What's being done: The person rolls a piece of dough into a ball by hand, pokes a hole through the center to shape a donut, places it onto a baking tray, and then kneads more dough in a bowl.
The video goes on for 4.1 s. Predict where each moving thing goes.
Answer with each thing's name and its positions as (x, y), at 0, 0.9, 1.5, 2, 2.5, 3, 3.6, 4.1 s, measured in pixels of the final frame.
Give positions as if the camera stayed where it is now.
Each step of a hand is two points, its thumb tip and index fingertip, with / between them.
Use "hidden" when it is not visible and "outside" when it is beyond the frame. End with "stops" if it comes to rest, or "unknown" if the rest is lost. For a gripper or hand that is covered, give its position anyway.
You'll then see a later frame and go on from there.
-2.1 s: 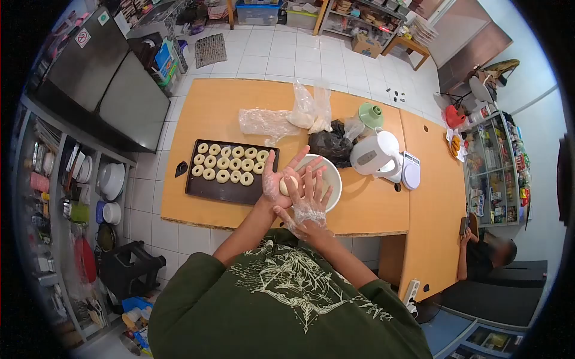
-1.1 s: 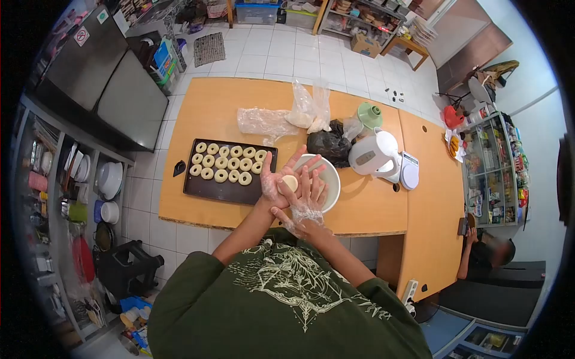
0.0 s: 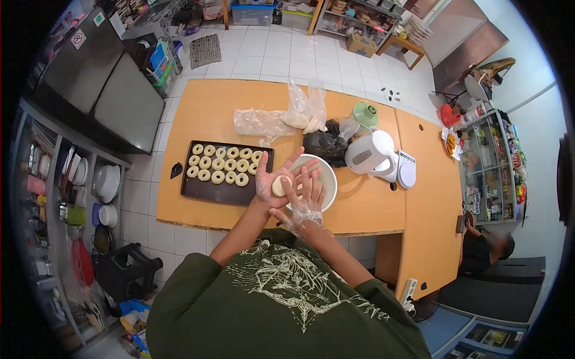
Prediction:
left hand: (264, 151)/(304, 149) (256, 149)/(296, 141) (258, 150)/(302, 145) (263, 153)/(305, 148) (264, 155)/(305, 150) (254, 155)/(296, 146) stops
right hand: (272, 213)/(285, 179) (269, 215)/(276, 185) (279, 205)/(290, 176) (278, 207)/(286, 180) (273, 211)/(278, 185) (275, 216)/(279, 190) (281, 209)/(281, 182) (273, 215)/(277, 188)

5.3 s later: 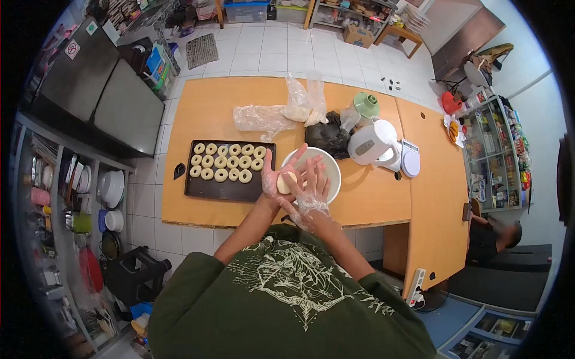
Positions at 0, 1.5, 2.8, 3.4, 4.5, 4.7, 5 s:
small piece of donut dough: (287, 182) (297, 180) (309, 179) (317, 179) (310, 178) stops
left hand: (267, 149)/(308, 146) (269, 146)/(316, 140) (279, 149)/(322, 137) (287, 146)/(332, 138) (279, 151)/(317, 140) (274, 155)/(310, 141) (275, 155)/(310, 142)
right hand: (279, 204)/(285, 176) (287, 209)/(293, 178) (313, 199)/(318, 171) (315, 204)/(322, 179) (302, 208)/(313, 175) stops

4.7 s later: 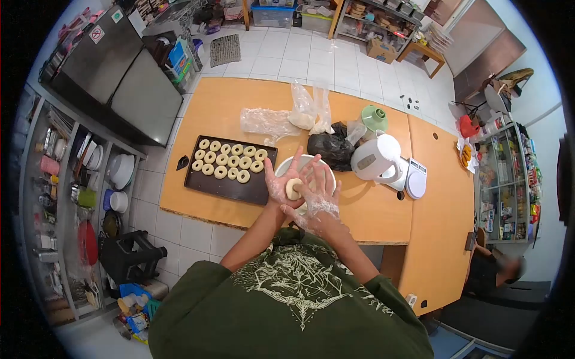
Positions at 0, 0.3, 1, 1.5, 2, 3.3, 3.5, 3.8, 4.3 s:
small piece of donut dough: (295, 189) (293, 186) (295, 185) (296, 190) (307, 180) (302, 187) (300, 187) (301, 188) (299, 177)
left hand: (263, 158)/(303, 148) (264, 157)/(303, 149) (265, 156)/(305, 146) (270, 157)/(310, 152) (291, 169)/(303, 172) (288, 178)/(296, 176) (286, 175)/(295, 174) (289, 177)/(298, 176) (290, 177)/(293, 168)
right hand: (285, 214)/(297, 184) (280, 215)/(297, 182) (288, 203)/(299, 183) (302, 191)/(306, 180) (310, 182)/(314, 173) (309, 184)/(308, 173) (306, 186)/(304, 176) (305, 185)/(298, 177) (307, 180)/(300, 177)

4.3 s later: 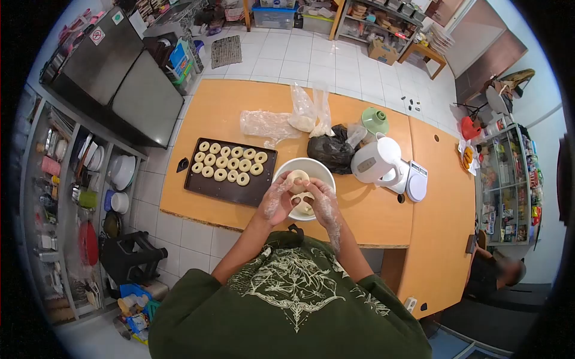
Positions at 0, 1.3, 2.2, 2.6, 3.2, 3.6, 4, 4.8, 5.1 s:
small piece of donut dough: (297, 181) (294, 186) (303, 186) (301, 190) (296, 188) (295, 187) (299, 186) (294, 192) (294, 192)
left hand: (288, 181)/(292, 172) (284, 180)/(291, 172) (286, 182)/(296, 177) (292, 186)/(298, 187) (280, 182)/(292, 180) (280, 180)/(293, 177) (293, 187)/(291, 177) (284, 181)/(294, 180) (283, 181)/(295, 181)

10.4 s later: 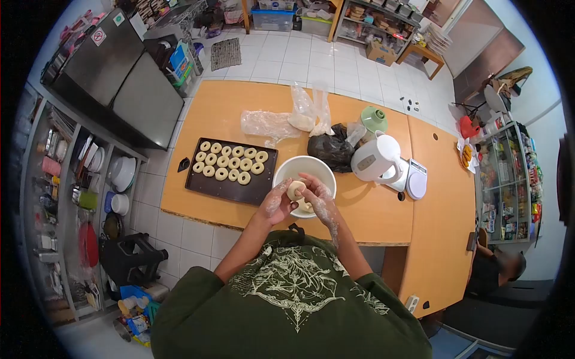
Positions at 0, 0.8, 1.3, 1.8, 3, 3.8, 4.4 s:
small piece of donut dough: (296, 190) (297, 190) (295, 183) (300, 188) (299, 192) (291, 187) (277, 186)
left hand: (285, 180)/(296, 182) (285, 183)/(295, 183) (287, 184)/(287, 178) (290, 186)/(289, 180) (292, 187)/(295, 182) (284, 186)/(285, 181) (270, 187)/(271, 182)
right hand: (301, 187)/(297, 178) (302, 185)/(299, 182) (299, 191)/(297, 188) (311, 181)/(304, 181) (305, 185)/(304, 189) (297, 188)/(296, 178) (284, 186)/(283, 179)

